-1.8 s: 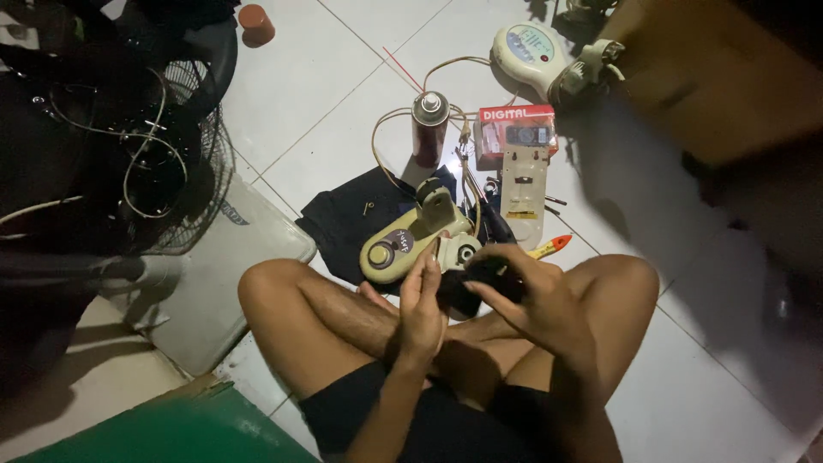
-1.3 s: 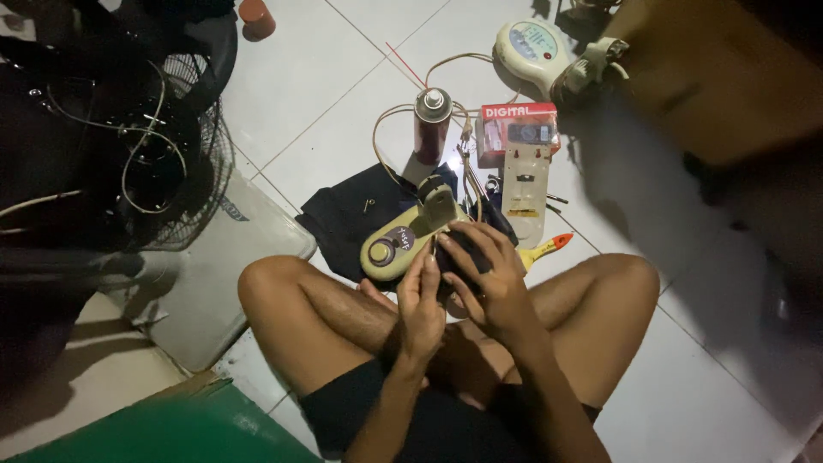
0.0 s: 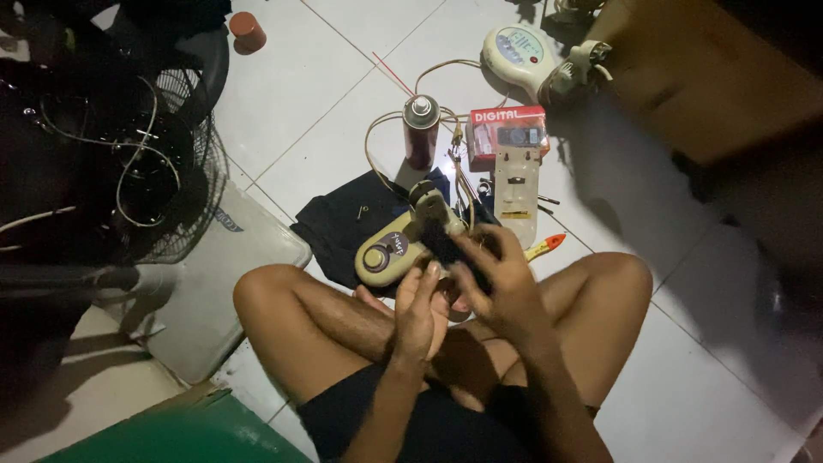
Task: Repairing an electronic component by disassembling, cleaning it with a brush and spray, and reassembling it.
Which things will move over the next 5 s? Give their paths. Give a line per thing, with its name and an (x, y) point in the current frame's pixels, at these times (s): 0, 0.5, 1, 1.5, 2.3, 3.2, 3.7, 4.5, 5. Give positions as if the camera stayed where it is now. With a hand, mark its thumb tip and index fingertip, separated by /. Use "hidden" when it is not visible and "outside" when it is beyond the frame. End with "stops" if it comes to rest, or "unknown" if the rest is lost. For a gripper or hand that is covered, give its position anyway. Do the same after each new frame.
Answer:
beige plastic housing with round bearing: (437, 266) (441, 258) (446, 265) (452, 267) (436, 264) (451, 269) (461, 270) (438, 253) (454, 258)
small black cleaning cloth: (457, 253) (440, 289) (489, 258) (490, 256) (438, 294) (489, 266) (466, 236) (484, 261) (480, 254)
left hand: (432, 266)/(438, 253) (395, 265)/(431, 238) (432, 260)/(437, 239) (427, 264)/(443, 239) (397, 259)/(433, 238) (438, 261)/(448, 243) (449, 268)/(453, 245) (419, 247)/(433, 229) (433, 256)/(444, 238)
right hand: (460, 265)/(457, 234) (438, 312)/(427, 280) (496, 266)/(486, 271) (492, 260)/(491, 252) (449, 297)/(442, 283) (473, 264)/(474, 253) (470, 224)/(469, 225) (481, 261)/(480, 250) (477, 271)/(472, 253)

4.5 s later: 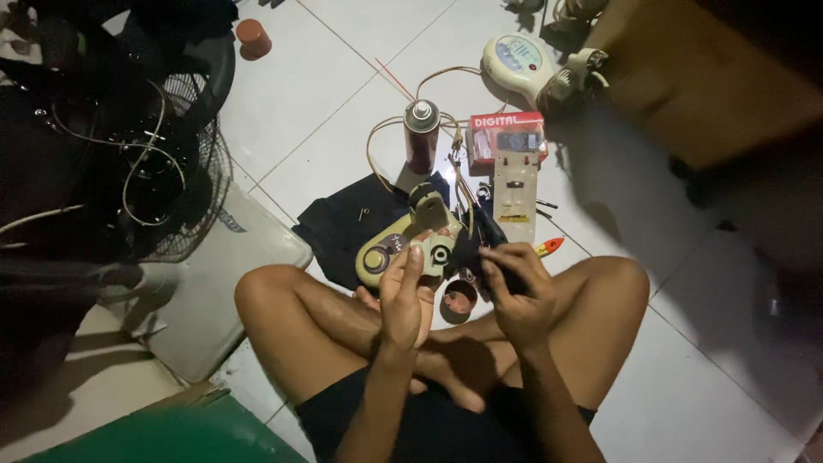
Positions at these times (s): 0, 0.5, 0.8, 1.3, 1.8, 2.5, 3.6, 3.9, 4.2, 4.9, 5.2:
beige plastic housing with round bearing: (437, 253) (453, 259) (463, 260) (413, 239) (432, 240) (446, 256) (425, 256) (428, 253) (397, 231) (394, 213) (412, 225)
small black cleaning cloth: (482, 261) (478, 254) (504, 285) (587, 300) (731, 351) (675, 426) (739, 273) (491, 255) (391, 190) (413, 188) (413, 186)
left hand: (419, 247)/(433, 230) (432, 256)/(444, 239) (445, 252)/(453, 232) (387, 241)/(396, 225) (409, 256)/(420, 241) (427, 274)/(433, 250) (415, 272)/(415, 249) (410, 272)/(426, 241) (395, 249)/(394, 217) (391, 233)/(387, 207) (407, 235)/(408, 212)
right hand: (480, 261)/(479, 250) (475, 271)/(470, 253) (487, 292)/(485, 276) (579, 297)/(581, 283) (774, 330)/(769, 328) (691, 391)/(685, 384) (590, 245)/(674, 250) (519, 306)/(491, 248) (428, 227)/(394, 201) (437, 221)/(411, 203) (434, 207)/(407, 185)

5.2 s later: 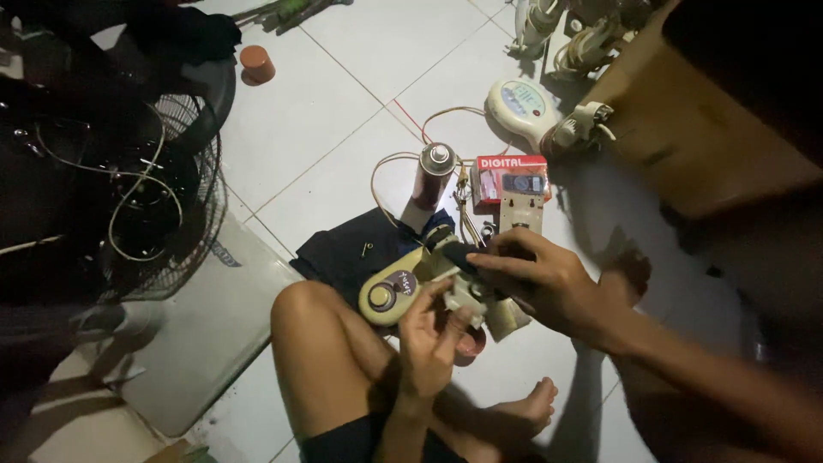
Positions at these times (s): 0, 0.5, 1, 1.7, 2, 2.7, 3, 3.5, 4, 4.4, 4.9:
beige plastic housing with round bearing: (468, 296) (450, 290) (440, 265) (444, 274) (440, 268) (445, 257) (457, 267) (471, 277) (458, 275) (459, 276) (456, 268)
small black cleaning cloth: (473, 258) (460, 259) (516, 270) (466, 263) (492, 299) (512, 273) (497, 286) (519, 241) (491, 271) (507, 277) (501, 275)
left hand: (466, 307)/(460, 280) (447, 303)/(445, 277) (422, 274)/(444, 272) (443, 295)/(448, 283) (442, 287)/(441, 271) (433, 270)/(450, 276) (444, 276)/(453, 274) (454, 286)/(465, 278) (442, 279)/(454, 295) (442, 282)/(457, 278) (447, 281)/(450, 272)
right hand: (492, 279)/(471, 258) (487, 288)/(458, 265) (501, 265)/(490, 253) (473, 292)/(455, 265) (468, 283)/(459, 272) (499, 274)/(491, 260) (479, 290)/(477, 274) (504, 229)/(501, 212) (491, 277)/(479, 271) (496, 268)/(489, 249) (487, 272)/(482, 260)

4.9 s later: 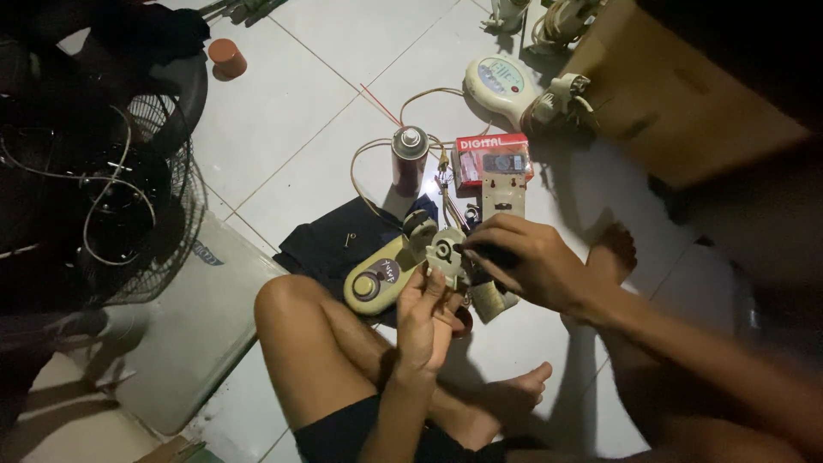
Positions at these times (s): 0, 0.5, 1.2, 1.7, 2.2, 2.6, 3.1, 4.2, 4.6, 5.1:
beige plastic housing with round bearing: (446, 255) (449, 257) (448, 256) (448, 258) (460, 269) (446, 258) (451, 261) (452, 260) (459, 257) (456, 263)
small black cleaning cloth: (491, 258) (495, 259) (500, 250) (505, 269) (506, 262) (503, 267) (502, 267) (503, 269) (516, 253) (464, 278)
left hand: (438, 268)/(441, 259) (440, 271)/(442, 260) (432, 274)/(441, 260) (447, 276)/(440, 264) (453, 290)/(448, 267) (443, 281)/(444, 272) (450, 282)/(446, 266) (457, 277)/(446, 262) (446, 274)/(461, 271) (448, 282)/(459, 269)
right hand: (477, 257)/(471, 245) (481, 258)/(474, 243) (485, 248)/(481, 235) (478, 259)/(478, 246) (484, 245)/(480, 238) (483, 258)/(479, 248) (481, 255)/(478, 246) (482, 256)/(480, 244) (504, 210)/(514, 190) (474, 277)/(453, 245)

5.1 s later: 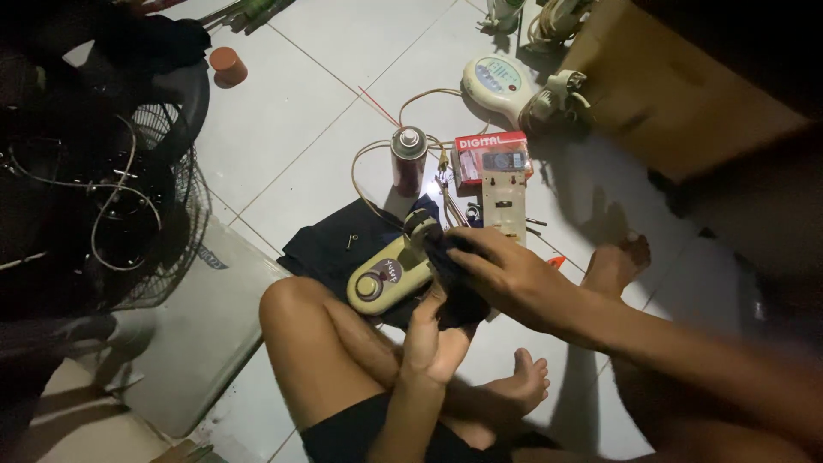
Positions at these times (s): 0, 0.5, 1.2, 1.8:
beige plastic housing with round bearing: (451, 263) (447, 269) (443, 260) (478, 290)
small black cleaning cloth: (458, 277) (474, 265) (522, 236) (472, 265)
left hand: (444, 282)/(455, 268) (452, 271)/(458, 266) (423, 268)/(443, 259) (442, 287)/(455, 270)
right hand: (468, 276)/(447, 244) (490, 253)/(476, 237) (515, 219)/(503, 203) (490, 274)/(466, 239)

